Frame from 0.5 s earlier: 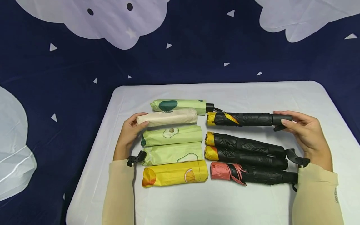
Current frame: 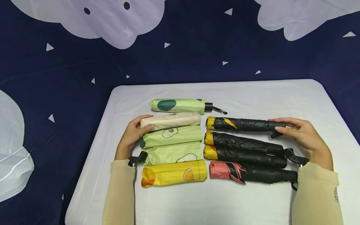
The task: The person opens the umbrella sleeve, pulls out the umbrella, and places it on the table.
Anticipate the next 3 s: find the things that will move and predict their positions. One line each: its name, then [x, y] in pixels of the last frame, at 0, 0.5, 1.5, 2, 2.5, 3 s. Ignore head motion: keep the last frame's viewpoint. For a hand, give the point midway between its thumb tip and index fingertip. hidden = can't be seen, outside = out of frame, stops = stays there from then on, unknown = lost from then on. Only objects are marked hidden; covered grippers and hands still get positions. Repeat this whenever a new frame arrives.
black folded umbrella with yellow tip and strap: [245, 125] [243, 129] [234, 127] stops
left hand: [153, 121] [153, 121] [138, 109] [153, 99] [160, 102] [162, 103]
right hand: [276, 126] [272, 135] [252, 114] [213, 101] [209, 105] [210, 105]

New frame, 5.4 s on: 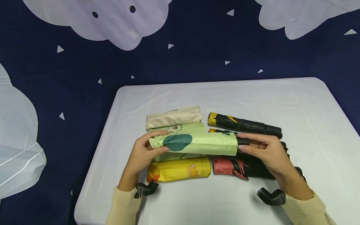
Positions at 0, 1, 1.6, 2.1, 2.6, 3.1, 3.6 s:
light green umbrella sleeve with dark green spot: [194, 142] [184, 140] [176, 135] [167, 133] [154, 112] [165, 100] [170, 107]
black folded umbrella with pink tip: [241, 144] [234, 142] [234, 138] [239, 135] [248, 117] [250, 111] [246, 113]
left hand: [167, 141] [157, 139] [150, 135] [141, 133] [132, 113] [147, 102] [153, 108]
right hand: [241, 143] [250, 141] [261, 136] [272, 134] [286, 118] [284, 113] [277, 115]

